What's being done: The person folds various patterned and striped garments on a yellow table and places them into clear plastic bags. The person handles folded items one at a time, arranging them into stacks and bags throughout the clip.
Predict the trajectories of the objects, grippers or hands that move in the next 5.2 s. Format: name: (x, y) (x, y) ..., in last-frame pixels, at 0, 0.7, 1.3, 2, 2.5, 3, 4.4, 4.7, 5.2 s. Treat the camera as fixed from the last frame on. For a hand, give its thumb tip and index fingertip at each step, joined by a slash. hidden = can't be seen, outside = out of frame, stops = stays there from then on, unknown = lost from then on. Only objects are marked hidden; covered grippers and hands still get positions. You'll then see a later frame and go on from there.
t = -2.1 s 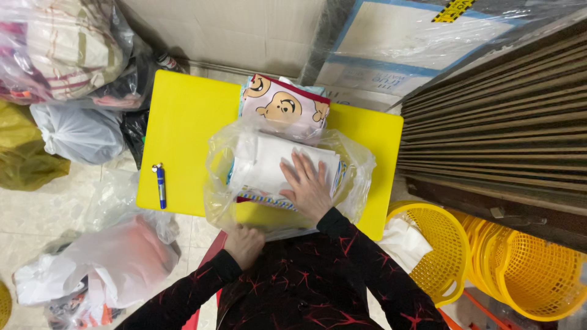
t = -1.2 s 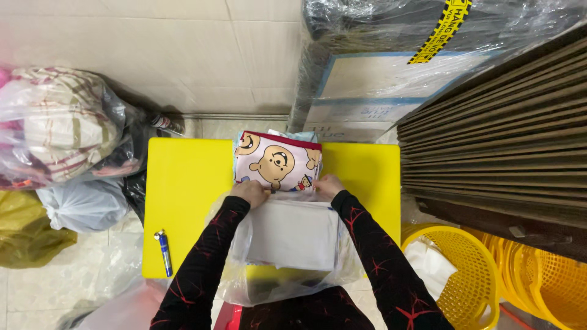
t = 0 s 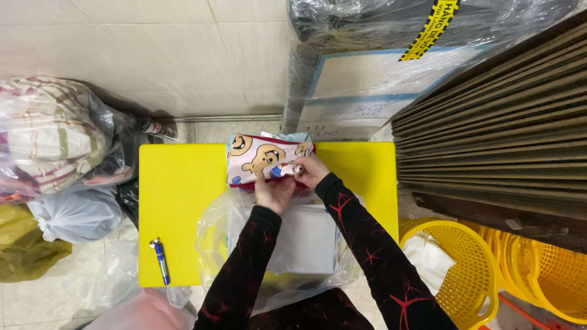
pink Winnie the Pooh print garment: (270, 160) (284, 208) (286, 292) (286, 237) (285, 229) (283, 228) (286, 245) (289, 244) (288, 232)
left hand: (259, 171)/(282, 172) (222, 210)/(210, 170) (242, 308)/(254, 274) (244, 255)/(239, 225) (287, 236)/(281, 207) (285, 237)/(279, 210) (280, 266)/(283, 271) (260, 267)/(269, 261) (253, 257)/(264, 239)
right hand: (292, 162)/(292, 157) (333, 237)/(330, 194) (331, 312)/(338, 252) (329, 255)/(335, 228) (290, 249)/(291, 218) (288, 249)/(289, 220) (291, 237)/(287, 208) (289, 233)/(287, 205) (285, 225)/(278, 212)

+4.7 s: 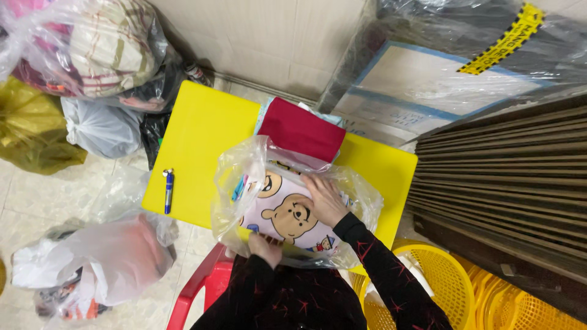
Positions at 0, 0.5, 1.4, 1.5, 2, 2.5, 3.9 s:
pink Winnie the Pooh print garment: (292, 214) (294, 201) (293, 206) (295, 204) (292, 203) (286, 204) (120, 174)
left hand: (255, 228)/(265, 226) (252, 216)/(266, 204) (300, 245)/(292, 230) (301, 245)/(293, 229) (297, 243)/(290, 226) (298, 225)/(293, 213) (107, 185)/(127, 179)
right hand: (298, 202)/(304, 176) (299, 193)/(297, 178) (304, 189)/(307, 173) (303, 187)/(306, 175) (300, 186)/(307, 176) (299, 185)/(314, 178) (159, 173)/(149, 182)

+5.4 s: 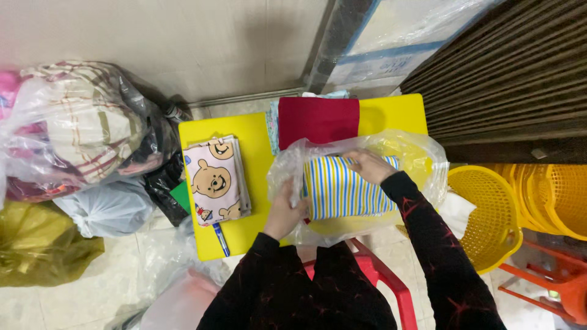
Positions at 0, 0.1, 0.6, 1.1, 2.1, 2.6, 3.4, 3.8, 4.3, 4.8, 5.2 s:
blue and yellow striped garment bundle: (349, 186) (349, 190) (347, 188) (346, 194) (351, 190) (351, 190) (396, 191) (414, 186) (191, 188) (199, 184) (197, 175)
clear plastic bag: (356, 188) (354, 190) (304, 189) stops
left hand: (307, 202)/(291, 178) (300, 194)/(280, 172) (340, 230)/(323, 218) (354, 222)/(339, 214) (359, 203)/(347, 201) (357, 207)/(340, 208) (345, 218)/(333, 208) (326, 245)/(344, 227) (197, 233)/(187, 226) (196, 215)/(190, 216) (260, 239)/(259, 234)
right hand: (351, 169)/(345, 156) (345, 172)/(342, 158) (332, 175)/(327, 156) (332, 172)/(326, 157) (412, 194)/(392, 210) (417, 177)/(388, 184) (448, 203)/(446, 165) (490, 178)/(466, 122) (191, 148)/(169, 137) (197, 146)/(187, 130) (330, 172)/(327, 167)

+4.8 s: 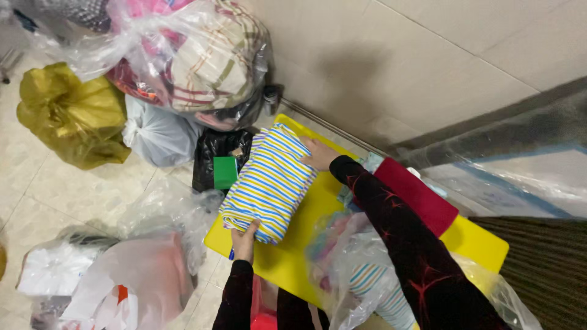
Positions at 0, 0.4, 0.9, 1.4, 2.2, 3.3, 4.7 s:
clothes stack with teal and orange striped top: (385, 293) (385, 293) (401, 286) (383, 312) (374, 304) (391, 310) (391, 310)
clear plastic bag: (394, 280) (394, 280) (434, 297) (418, 326) (417, 296) (398, 313) (441, 327)
left hand: (256, 216)/(246, 209) (290, 274)/(289, 267) (319, 244)/(321, 240) (310, 271)/(310, 267) (333, 237)/(327, 231) (318, 229)/(313, 226) (408, 284)/(421, 267)
right hand: (301, 155)/(301, 134) (425, 282)/(420, 271) (421, 280)/(432, 255) (401, 284)/(388, 271) (358, 247)/(347, 240) (403, 270)/(392, 260) (452, 285)/(447, 267)

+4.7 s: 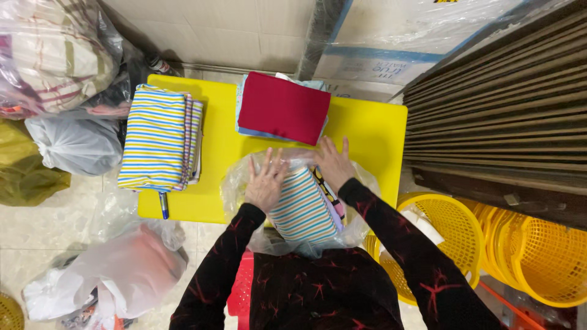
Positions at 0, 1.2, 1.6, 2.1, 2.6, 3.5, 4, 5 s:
clothes stack with teal and orange striped top: (303, 205) (303, 205) (303, 205) (303, 205) (303, 205) (303, 205) (301, 218) (304, 203)
clear plastic bag: (298, 202) (292, 208) (292, 206) (287, 199) (294, 204) (287, 214) (290, 212) (291, 206)
left hand: (279, 181)/(286, 162) (242, 194)/(234, 169) (242, 217)/(237, 182) (235, 206)/(231, 174) (256, 173)/(271, 162) (280, 263)/(283, 249) (254, 202)/(263, 196) (257, 174)/(256, 165)
right hand: (322, 166)/(313, 152) (307, 170)/(302, 153) (345, 208)/(332, 182) (334, 181)/(326, 158) (333, 168)/(331, 154) (347, 253)/(347, 249) (374, 193)/(376, 188) (310, 149)/(304, 145)

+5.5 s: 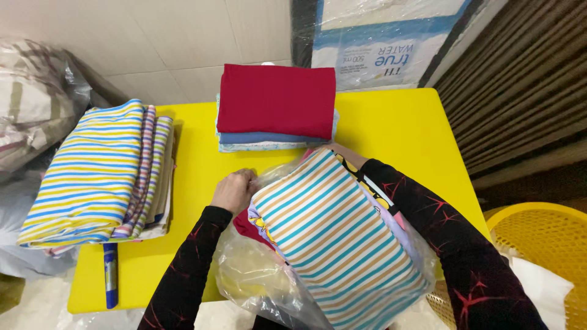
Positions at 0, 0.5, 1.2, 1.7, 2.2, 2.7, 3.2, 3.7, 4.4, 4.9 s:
clothes stack with teal and orange striped top: (335, 237) (328, 240) (339, 230) (352, 237) (347, 229) (370, 199) (369, 191) (373, 201) (347, 210) (356, 226)
clear plastic bag: (319, 246) (319, 244) (322, 240) (318, 251) (311, 238) (322, 233) (327, 231) (332, 230) (314, 223) (312, 227)
left hand: (256, 185)/(253, 180) (261, 183)/(257, 175) (258, 178)/(259, 165) (294, 299)/(299, 274) outside/(287, 328) (280, 307)/(284, 295) (272, 198)/(254, 175) (255, 196)/(254, 195) (315, 241)/(329, 244) (355, 261)/(354, 254)
right hand: (323, 159)/(313, 159) (331, 161)/(321, 150) (378, 158)/(370, 149) (310, 302)/(304, 279) (295, 328)/(300, 300) (306, 272)/(316, 264) (288, 201)/(290, 186) (301, 220)/(303, 207) (415, 293)/(414, 272) (348, 311)/(343, 304)

